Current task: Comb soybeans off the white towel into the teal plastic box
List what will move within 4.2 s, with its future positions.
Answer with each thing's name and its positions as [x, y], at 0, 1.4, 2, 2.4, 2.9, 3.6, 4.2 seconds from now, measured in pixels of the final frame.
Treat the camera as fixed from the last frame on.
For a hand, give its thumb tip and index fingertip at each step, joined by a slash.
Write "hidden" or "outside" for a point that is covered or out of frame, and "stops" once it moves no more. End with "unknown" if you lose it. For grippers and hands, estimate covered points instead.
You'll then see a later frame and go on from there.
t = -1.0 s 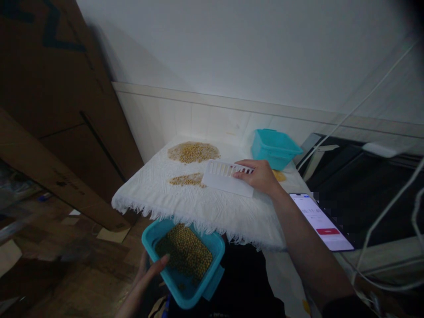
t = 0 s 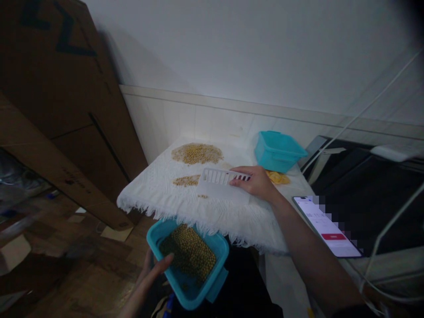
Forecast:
teal plastic box with soybeans: [189, 261] [186, 252] [181, 250] [179, 248] stops
white slotted plastic comb: [224, 185] [201, 226] [210, 186] [207, 184] [214, 189] [218, 192] [208, 199]
left hand: [170, 249]/[160, 237] [175, 243]/[161, 237] [169, 242]/[155, 237] [167, 241]/[153, 236] stops
right hand: [230, 182]/[226, 173] [221, 239]/[205, 235] [217, 187]/[209, 180] [214, 183]/[207, 178] [221, 187]/[214, 182] [224, 191]/[218, 186] [215, 196]/[207, 192]

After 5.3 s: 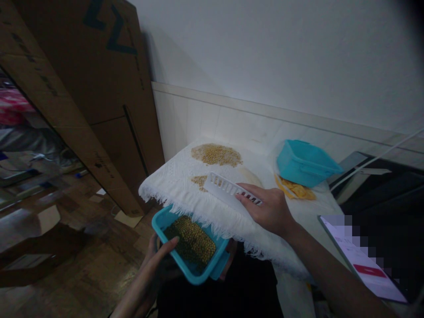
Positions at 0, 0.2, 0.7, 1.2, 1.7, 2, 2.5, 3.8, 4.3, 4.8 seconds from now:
teal plastic box with soybeans: [191, 243] [190, 243] [190, 242] [184, 239] [181, 236] [181, 235] [182, 237] [181, 236] [175, 234] [174, 233]
white slotted plastic comb: [231, 193] [233, 194] [230, 194] [217, 187] [203, 208] [224, 188] [228, 190] [217, 191] [207, 188] [199, 191]
small pile of soybeans: [199, 181] [200, 181] [198, 181] [194, 183] [205, 181] [197, 181] [199, 182] [195, 184] [207, 182] [217, 179]
left hand: [181, 234]/[168, 224] [181, 233]/[168, 224] [180, 233]/[168, 224] [174, 230]/[163, 223] [169, 229]/[158, 221] [170, 230]/[159, 221] [171, 229]/[160, 221] [171, 229]/[159, 221] [164, 226]/[156, 220] [163, 227]/[153, 220]
right hand: [240, 194]/[232, 187] [241, 194]/[233, 188] [237, 195]/[230, 187] [224, 188]/[216, 180] [212, 209]/[203, 206] [232, 190]/[226, 183] [235, 189]/[228, 182] [225, 192]/[217, 185] [214, 189]/[204, 181] [205, 193]/[198, 188]

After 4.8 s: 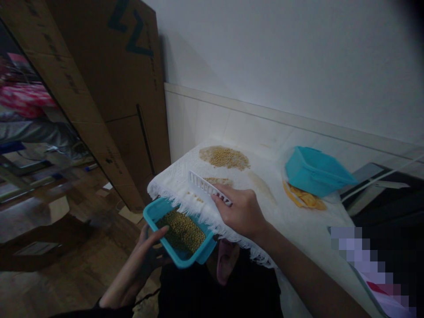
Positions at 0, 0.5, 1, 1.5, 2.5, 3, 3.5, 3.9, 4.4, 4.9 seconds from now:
teal plastic box with soybeans: [180, 232] [181, 233] [182, 235] [185, 238] [189, 244] [190, 247] [190, 248] [193, 249] [202, 258] [215, 269]
white slotted plastic comb: [209, 193] [219, 183] [221, 184] [247, 187] [248, 170] [237, 167] [231, 164] [237, 175] [271, 195] [267, 206]
right hand: [215, 195]/[208, 189] [223, 180]/[220, 173] [226, 178]/[225, 175] [254, 179]/[254, 177] [254, 171]/[249, 163] [243, 168]/[239, 161] [236, 167]/[232, 161] [246, 176]/[240, 171] [277, 201]/[276, 189] [274, 211]/[270, 211]

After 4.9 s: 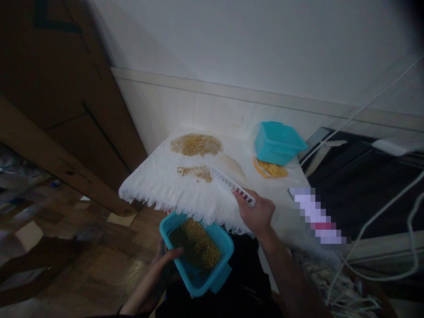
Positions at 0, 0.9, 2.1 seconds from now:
teal plastic box with soybeans: [197, 251] [189, 254] [184, 248]
left hand: [180, 245]/[172, 226] [167, 249]/[164, 233] [173, 252]/[164, 240]
right hand: [236, 191]/[236, 191] [238, 196]/[242, 200] [238, 197]/[239, 200]

